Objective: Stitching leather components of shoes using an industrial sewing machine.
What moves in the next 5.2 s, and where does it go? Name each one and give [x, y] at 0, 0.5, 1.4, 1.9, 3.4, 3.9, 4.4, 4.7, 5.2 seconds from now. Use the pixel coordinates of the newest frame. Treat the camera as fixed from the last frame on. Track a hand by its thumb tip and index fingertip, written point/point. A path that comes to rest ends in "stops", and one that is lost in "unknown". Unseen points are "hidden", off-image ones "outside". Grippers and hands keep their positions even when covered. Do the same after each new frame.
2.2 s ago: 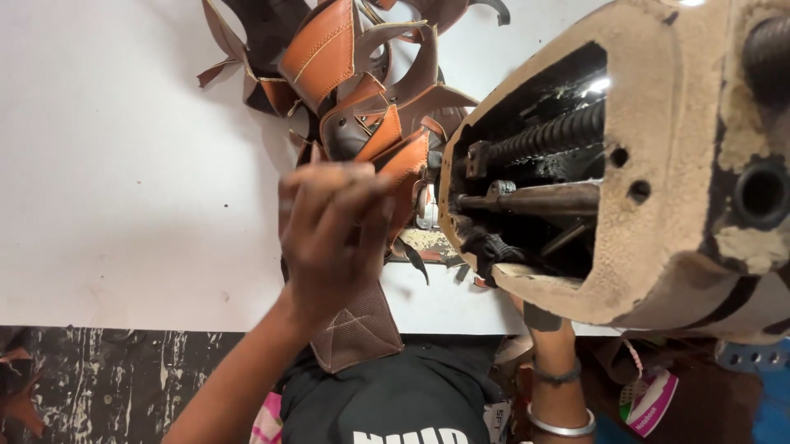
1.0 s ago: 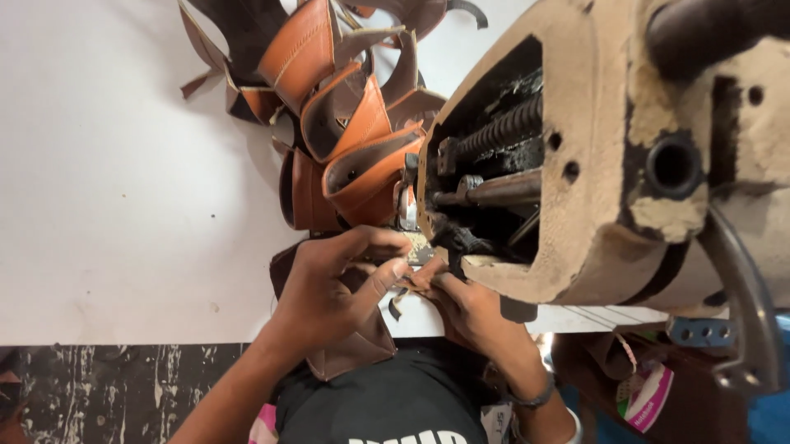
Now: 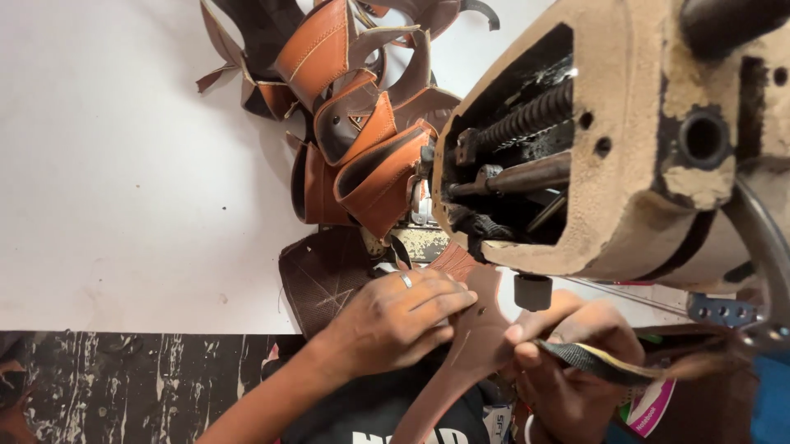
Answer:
tan leather sandal upper: [475, 335] [319, 178] [330, 87] [304, 241] [390, 188] [383, 164] [366, 64] stops
tan leather sandal upper: hidden hidden hidden [455, 280] [455, 280] [455, 280] [441, 343] [330, 218] [319, 146]
left hand: [446, 330]/[467, 293] [380, 233]/[371, 219] [397, 161]/[377, 154] [365, 232]/[381, 221] [385, 183]/[392, 181] [391, 194]/[372, 170] [419, 306]/[450, 279] [411, 263]/[413, 251] [391, 203]/[398, 200]
right hand: [527, 339]/[555, 335] [419, 277]/[431, 249] [417, 251]/[417, 226] [343, 344]/[336, 288] [380, 254]/[378, 253] [421, 297]/[427, 264] [504, 335]/[514, 324] [432, 299]/[464, 258] [407, 265]/[415, 247]

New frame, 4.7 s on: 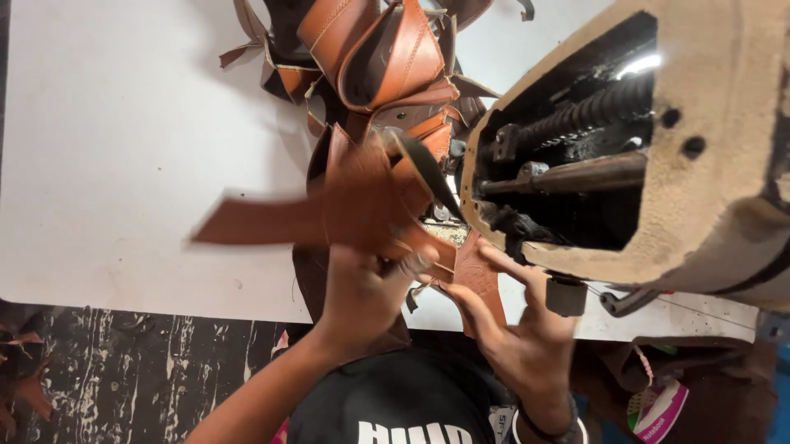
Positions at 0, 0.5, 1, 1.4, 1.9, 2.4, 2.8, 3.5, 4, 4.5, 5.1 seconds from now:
tan leather sandal upper: [358, 203] [350, 128] [362, 62] [312, 159] [391, 209] [414, 212] [415, 198] [417, 142] [402, 165] stops
tan leather sandal upper: [479, 277] [479, 277] [479, 277] [479, 277] [479, 277] [479, 277] [479, 277] [477, 263] [475, 255] [467, 315] [344, 163]
left hand: [437, 256]/[438, 244] [420, 192]/[426, 189] [431, 143]/[417, 170] [404, 176]/[412, 185] [469, 342]/[459, 315] [429, 195]/[422, 204] [424, 172]/[417, 192] [422, 183]/[418, 170] [417, 271]/[422, 250] [432, 306]/[444, 273] [403, 234]/[391, 215]
right hand: [456, 294]/[494, 254] [429, 257]/[439, 239] [442, 237]/[448, 212] [375, 298]/[374, 271] [420, 327]/[417, 290] [423, 258]/[422, 256] [401, 261]/[399, 263] [432, 269]/[440, 242] [436, 302]/[438, 270] [506, 331]/[517, 314] [440, 275]/[454, 247]

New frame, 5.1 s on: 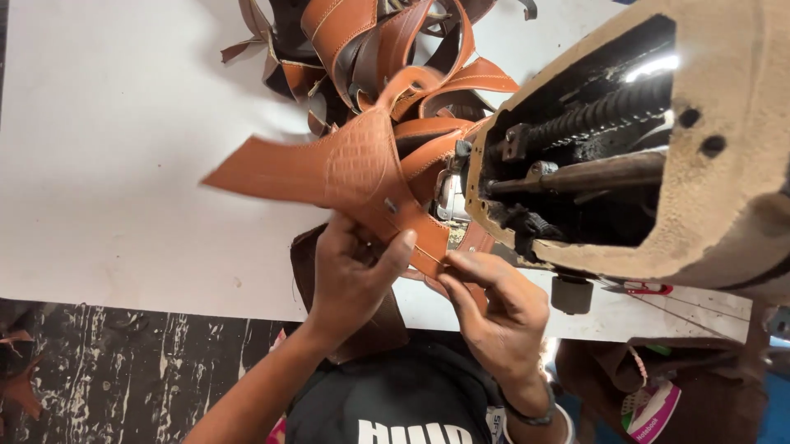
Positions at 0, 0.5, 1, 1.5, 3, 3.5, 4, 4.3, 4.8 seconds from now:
tan leather sandal upper: [352, 166] [358, 123] [367, 90] [305, 161] [401, 191] [401, 185] [405, 132] [386, 169] [386, 169]
left hand: [406, 237]/[394, 218] [419, 202]/[398, 176] [431, 168]/[408, 146] [405, 187]/[405, 181] [422, 218]/[412, 226] [413, 193]/[399, 201] [418, 145]/[413, 141] [434, 255]/[436, 230] [438, 285]/[447, 260]
right hand: [443, 278]/[458, 250] [430, 261]/[443, 228] [449, 249]/[452, 224] [373, 305]/[369, 280] [425, 258]/[417, 260] [397, 267]/[403, 274] [411, 233]/[412, 220] [431, 291]/[427, 260] [450, 296]/[450, 273]

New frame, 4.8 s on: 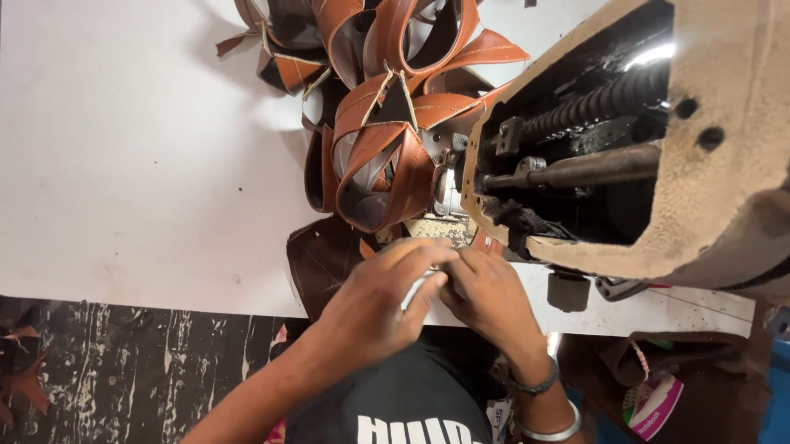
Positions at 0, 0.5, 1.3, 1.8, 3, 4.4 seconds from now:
tan leather sandal upper: [484, 249] [461, 278] [344, 117] [349, 44] [405, 213] [393, 192]
left hand: [439, 281]/[448, 256] [444, 282]/[456, 266] [414, 199]/[409, 191] [422, 134]/[417, 137] [419, 199]/[415, 212] [405, 187]/[386, 187]
right hand: [453, 293]/[452, 270] [521, 319]/[536, 289] [434, 249]/[442, 223] [428, 248]/[428, 225] [402, 269]/[401, 262] [635, 314]/[641, 285]

